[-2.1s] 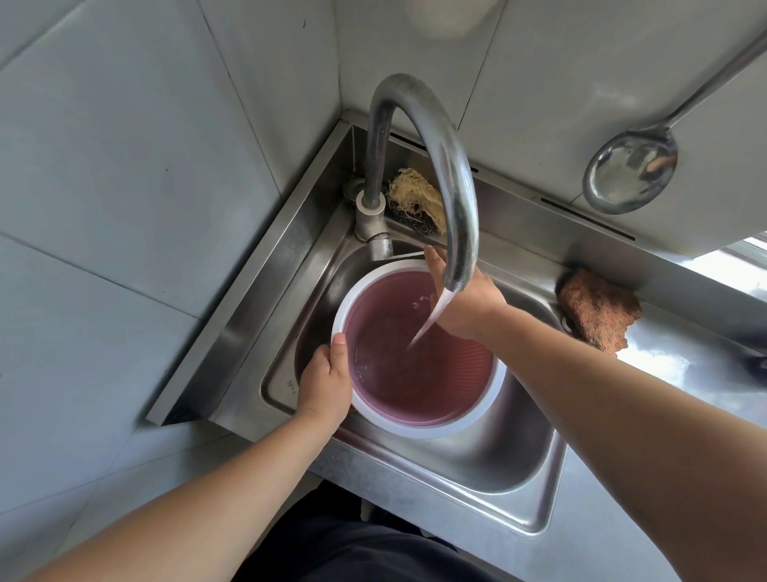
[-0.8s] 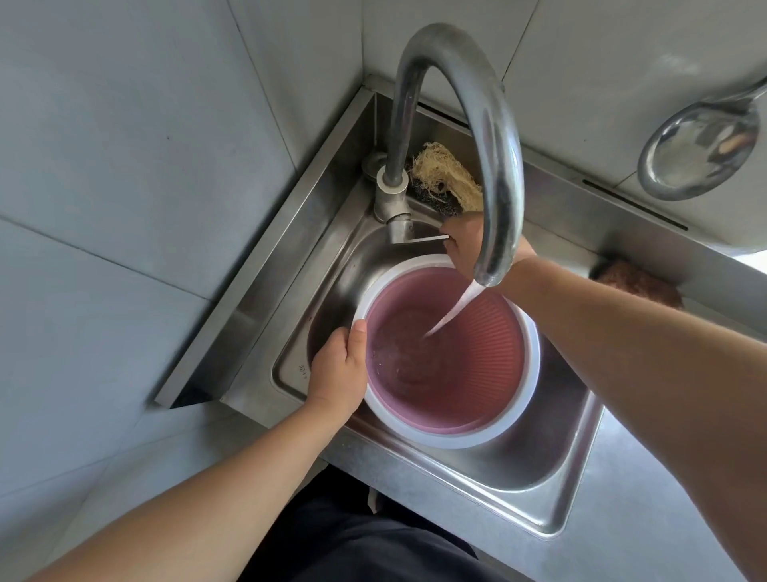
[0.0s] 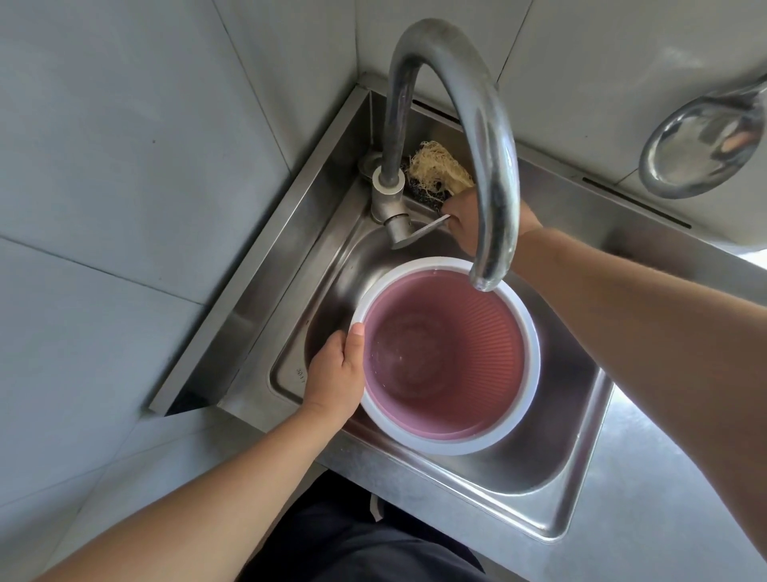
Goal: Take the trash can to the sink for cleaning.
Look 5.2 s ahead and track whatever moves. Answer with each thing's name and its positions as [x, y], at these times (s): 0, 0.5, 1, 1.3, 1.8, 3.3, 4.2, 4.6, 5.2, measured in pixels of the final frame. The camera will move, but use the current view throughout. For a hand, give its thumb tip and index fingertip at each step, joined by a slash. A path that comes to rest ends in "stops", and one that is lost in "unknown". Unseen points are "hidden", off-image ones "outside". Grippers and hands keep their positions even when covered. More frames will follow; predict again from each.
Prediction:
pink ribbed trash can with white rim: [445, 355] [442, 358] [460, 362] [486, 378] [500, 388] [510, 346] [541, 376] [525, 375] [634, 385]
left hand: [356, 323]/[359, 355] [359, 309]/[360, 324] [378, 294]/[378, 321] [383, 305]/[390, 332] [392, 309]/[405, 328] [409, 255]/[424, 283] [439, 295]/[453, 320] [422, 293]/[436, 315] [498, 314]/[518, 328]

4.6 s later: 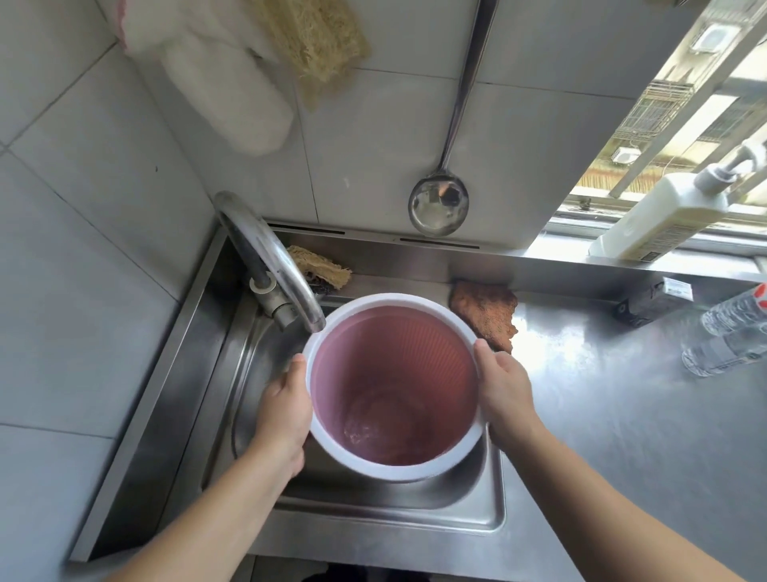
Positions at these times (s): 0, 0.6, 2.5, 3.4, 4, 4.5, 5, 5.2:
pink ribbed trash can with white rim: [394, 386] [434, 357] [435, 457] [435, 457] [441, 441] [403, 395] [371, 386] [375, 396]
left hand: [296, 354]/[320, 368] [340, 346]/[365, 351] [362, 499]/[356, 502] [369, 508]/[360, 513] [365, 491]/[354, 495] [309, 425]/[326, 431] [267, 384]/[296, 397] [283, 374]/[306, 390]
right hand: [479, 339]/[478, 376] [509, 265]/[495, 257] [390, 339]/[389, 345] [380, 332]/[372, 342] [387, 317]/[380, 322] [390, 289]/[394, 293] [439, 339]/[457, 354] [451, 379]/[462, 388]

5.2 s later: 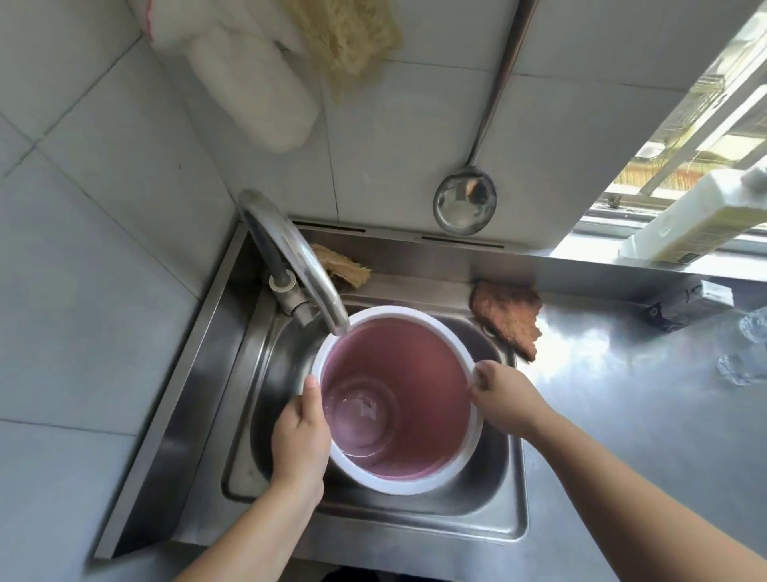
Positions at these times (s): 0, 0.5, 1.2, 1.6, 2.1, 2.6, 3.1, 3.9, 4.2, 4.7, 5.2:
pink ribbed trash can with white rim: [397, 400] [399, 401] [409, 397] [403, 393] [394, 389] [402, 386] [399, 392] [418, 395] [422, 403] stops
orange-brown cleaning rag: [507, 316] [512, 302] [503, 304] [491, 299] [399, 353] [387, 330] [358, 417] [439, 360] [433, 387] [360, 432] [377, 381]
left hand: [305, 375]/[328, 392] [324, 377]/[338, 401] [335, 372]/[349, 389] [330, 371]/[344, 393] [324, 368]/[335, 392] [328, 364]/[348, 384] [335, 356]/[342, 387] [372, 343]/[357, 379] [381, 350]/[361, 385] [372, 350]/[357, 382] [372, 357]/[353, 387]
right hand: [475, 383]/[487, 393] [511, 336]/[523, 334] [491, 321]/[508, 300] [482, 311]/[468, 319] [408, 352]/[401, 341] [373, 320]/[367, 336] [350, 413]/[342, 439] [420, 382]/[419, 364] [417, 416]/[413, 406] [345, 429]/[364, 462] [338, 396]/[348, 384]

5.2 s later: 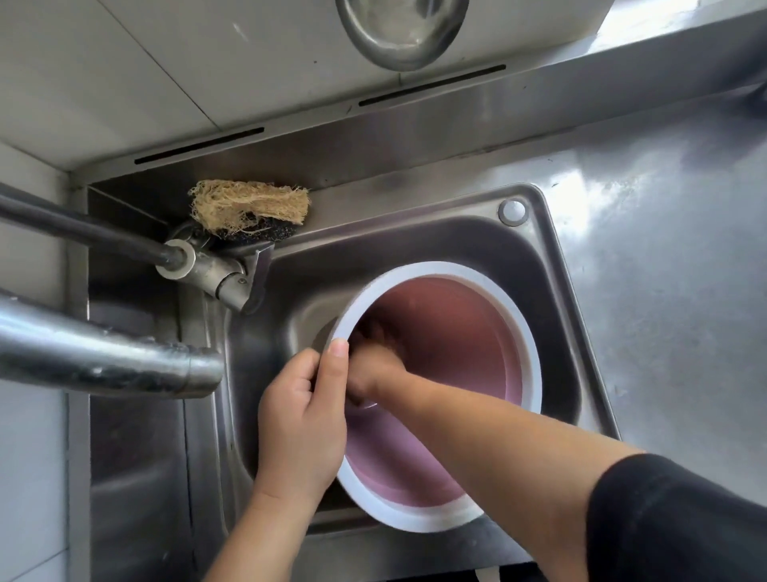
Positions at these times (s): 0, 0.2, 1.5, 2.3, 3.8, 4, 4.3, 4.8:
pink ribbed trash can with white rim: [431, 394] [425, 389] [423, 397] [431, 412] [409, 404] [405, 404] [421, 398] [430, 423]
orange-brown cleaning rag: [375, 336] [375, 328] [369, 335] [386, 398] [363, 348] [349, 362] [343, 394] [339, 395]
left hand: [336, 344]/[323, 400] [336, 345]/[328, 400] [327, 342]/[306, 393] [329, 360]/[309, 418] [297, 360]/[312, 392] [294, 363]/[310, 393] [312, 354]/[328, 394] [317, 387]/[323, 422]
right hand: [334, 368]/[345, 344] [347, 383]/[351, 334] [364, 364]/[348, 343] [386, 423]/[391, 392] [347, 370]/[354, 348] [336, 382]/[338, 355] [329, 367]/[333, 363] [329, 387]/[333, 374]

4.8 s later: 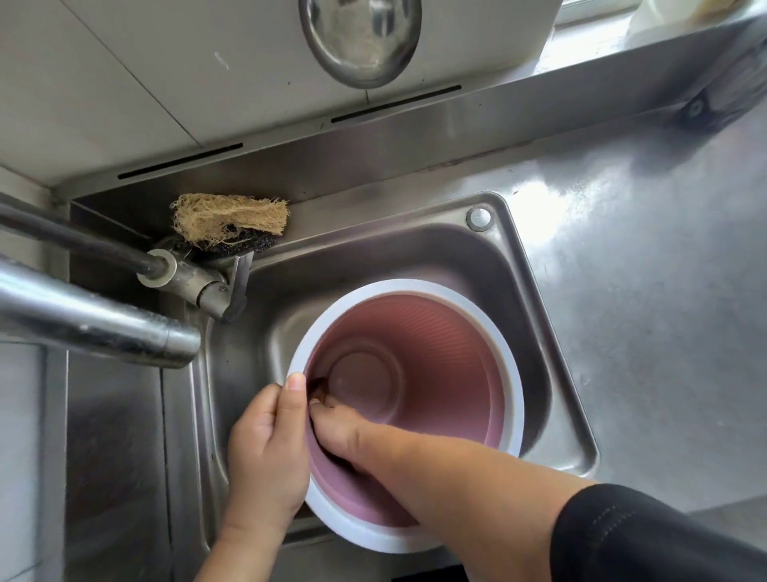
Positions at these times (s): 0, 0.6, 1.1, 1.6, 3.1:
pink ribbed trash can with white rim: [405, 413] [413, 410] [443, 421] [411, 415] [395, 396]
orange-brown cleaning rag: [321, 402] [377, 509] [448, 391] [392, 421] [493, 162]
left hand: [295, 380]/[303, 419] [302, 367]/[302, 413] [354, 355]/[325, 412] [299, 380]/[298, 420] [274, 365]/[301, 406]
right hand: [311, 393]/[316, 383] [372, 471]/[369, 455] [436, 414]/[420, 396] [338, 439]/[354, 424] [476, 215]/[486, 176]

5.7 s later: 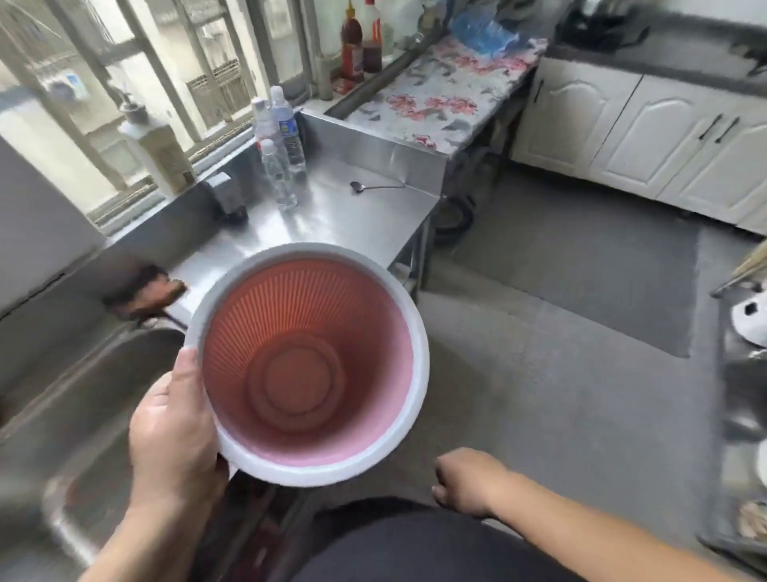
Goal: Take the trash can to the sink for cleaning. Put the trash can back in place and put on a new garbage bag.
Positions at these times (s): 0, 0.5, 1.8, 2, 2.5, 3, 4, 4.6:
pink ribbed trash can with white rim: [307, 364] [457, 388] [515, 271] [546, 255] [566, 217] [565, 162] [573, 107] [538, 144]
left hand: [183, 350]/[218, 358] [422, 358]/[405, 387] [494, 240]/[489, 269] [526, 222]/[518, 251] [542, 192]/[538, 214] [543, 144]/[544, 157] [550, 92]/[553, 111] [521, 128]/[514, 149]
right hand: [436, 488]/[453, 492] outside [741, 444]/[755, 449] [765, 389]/outside [685, 246]/[700, 244] [720, 220]/[728, 215] [631, 108]/[638, 107] [588, 147]/[594, 145]

